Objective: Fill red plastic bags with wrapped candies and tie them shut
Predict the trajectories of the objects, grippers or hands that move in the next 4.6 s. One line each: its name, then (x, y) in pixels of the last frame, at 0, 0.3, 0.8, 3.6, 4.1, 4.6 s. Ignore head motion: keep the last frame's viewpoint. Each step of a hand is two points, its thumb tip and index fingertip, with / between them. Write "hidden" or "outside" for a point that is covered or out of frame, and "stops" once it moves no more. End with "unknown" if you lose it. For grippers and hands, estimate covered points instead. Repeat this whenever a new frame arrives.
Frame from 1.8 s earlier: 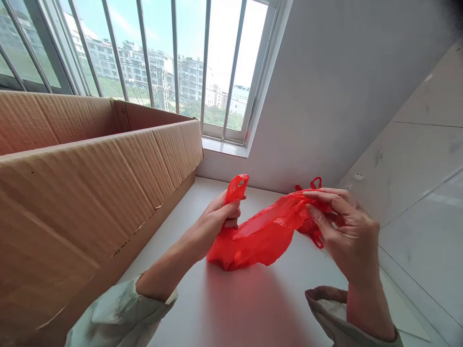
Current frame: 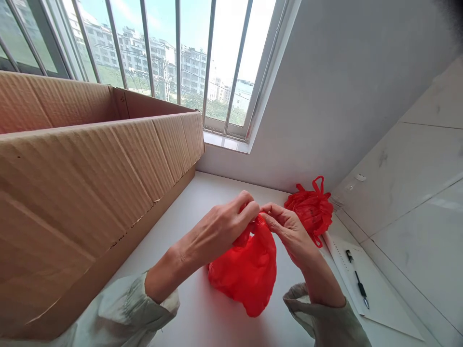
red plastic bag of candies: (246, 270) (253, 251) (265, 235) hidden hidden hidden
red plastic bag of candies: (311, 215) (311, 215) (311, 215) hidden (299, 202) (299, 211)
left hand: (244, 219)/(245, 230) (230, 220)/(238, 232) (231, 225)/(229, 238) unknown
right hand: (262, 214)/(254, 220) (278, 204)/(275, 211) (292, 201)/(290, 204) (126, 81)/(129, 82) (311, 194)/(315, 194) (300, 214)/(302, 215)

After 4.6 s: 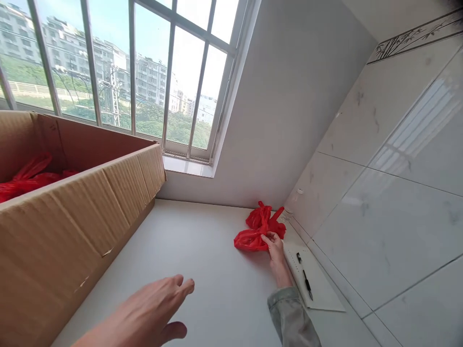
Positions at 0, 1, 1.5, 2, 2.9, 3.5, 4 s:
red plastic bag of candies: (257, 238) (200, 285) (203, 275) (209, 287) (211, 287) (216, 272) (211, 287)
right hand: (262, 235)/(264, 234) (218, 267)/(218, 266) (233, 270)/(234, 269) (216, 271)/(217, 267) (226, 284)/(225, 273) (244, 257)/(243, 261) (231, 269)/(231, 272)

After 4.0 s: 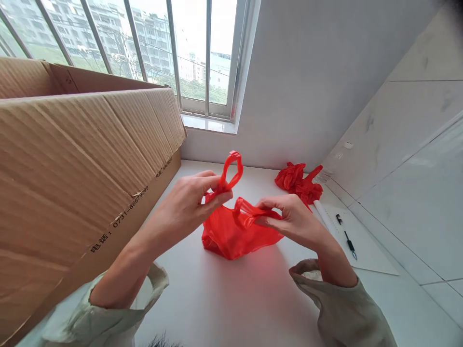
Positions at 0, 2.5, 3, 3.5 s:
red plastic bag of candies: (237, 230) (265, 238) (267, 225) (280, 221)
right hand: (259, 216)/(259, 219) (278, 234)/(270, 204) (285, 231)/(279, 200) (258, 259)/(241, 265)

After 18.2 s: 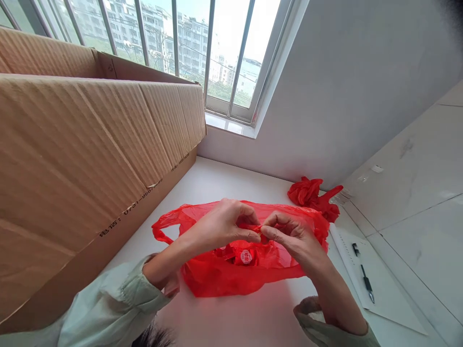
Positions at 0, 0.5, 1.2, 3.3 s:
red plastic bag of candies: (242, 254) (242, 254) (242, 254) (239, 245)
left hand: (262, 243)/(254, 239) (265, 232)/(260, 232) (246, 230)/(244, 233) (200, 213)/(203, 214)
right hand: (261, 226)/(267, 239) (263, 221)/(266, 234) (255, 229)/(258, 241) (297, 213)/(295, 193)

